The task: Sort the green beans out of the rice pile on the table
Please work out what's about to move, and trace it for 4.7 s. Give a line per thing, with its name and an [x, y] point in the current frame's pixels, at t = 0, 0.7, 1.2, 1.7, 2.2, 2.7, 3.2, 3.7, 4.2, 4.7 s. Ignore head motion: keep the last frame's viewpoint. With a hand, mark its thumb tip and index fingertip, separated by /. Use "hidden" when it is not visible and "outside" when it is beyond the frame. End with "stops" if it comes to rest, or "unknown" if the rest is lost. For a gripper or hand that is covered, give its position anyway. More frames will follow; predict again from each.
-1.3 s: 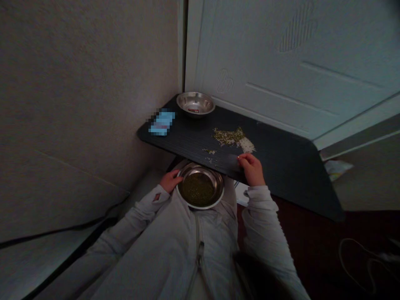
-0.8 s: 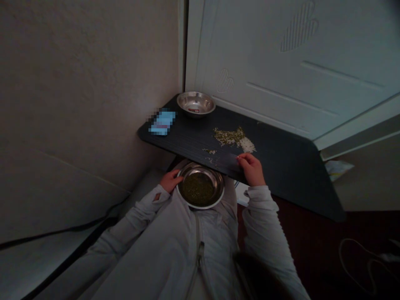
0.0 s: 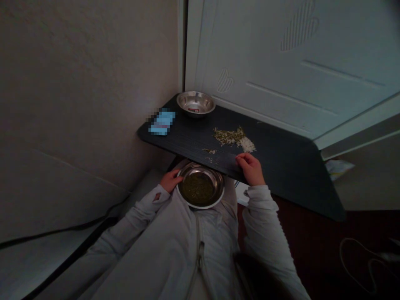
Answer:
clear plastic semicircular scraper: [232, 160] [231, 159] [229, 159] [237, 171] [222, 169] [219, 166] [214, 164] [213, 162] [227, 161] [239, 158]
right hand: [239, 159]/[236, 160] [238, 159]/[235, 159] [237, 159]/[234, 160] [251, 175]/[249, 174] [234, 175]/[232, 173] [231, 173]/[230, 171] [225, 168]/[223, 166] [224, 166]/[222, 164] [236, 164]/[235, 164] [249, 159]/[249, 159]

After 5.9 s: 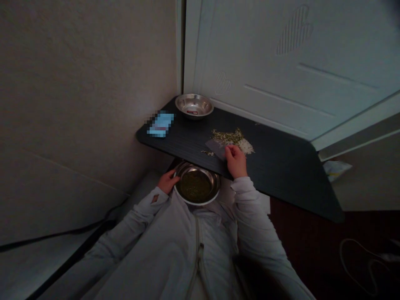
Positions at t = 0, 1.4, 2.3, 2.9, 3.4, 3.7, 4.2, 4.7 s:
clear plastic semicircular scraper: [216, 148] [211, 155] [208, 157] [205, 159] [208, 157] [226, 152] [216, 152] [214, 152]
right hand: [228, 149]/[225, 149] [221, 154]/[219, 155] [218, 157]/[216, 157] [216, 159]/[215, 160] [219, 156]/[217, 157] [233, 149]/[231, 150] [228, 150]/[226, 151] [226, 152]/[224, 152]

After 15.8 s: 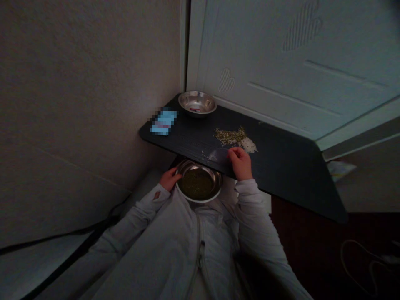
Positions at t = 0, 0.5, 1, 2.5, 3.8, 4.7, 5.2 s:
clear plastic semicircular scraper: [219, 155] [218, 155] [215, 154] [205, 157] [242, 154] [250, 141] [236, 135]
right hand: [230, 151]/[229, 153] [230, 152]/[228, 154] [226, 152]/[225, 153] [217, 157]/[216, 156] [249, 155]/[250, 158] [258, 138]/[257, 139] [243, 136]/[241, 132]

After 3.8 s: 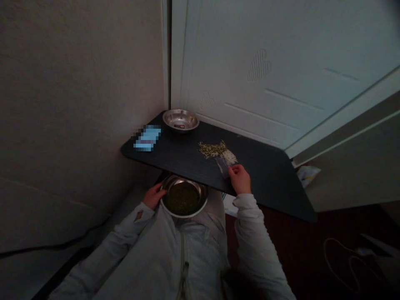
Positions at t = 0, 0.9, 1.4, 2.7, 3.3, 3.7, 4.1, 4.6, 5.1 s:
clear plastic semicircular scraper: [223, 167] [229, 155] [217, 149] [200, 150] [197, 152] [196, 154] [194, 156] [192, 158] [189, 151]
right hand: [230, 168]/[231, 170] [235, 152]/[235, 152] [223, 151]/[222, 147] [208, 152]/[206, 148] [206, 154]/[204, 150] [206, 155]/[204, 152] [203, 158]/[200, 155] [201, 159]/[198, 157] [198, 153]/[196, 150]

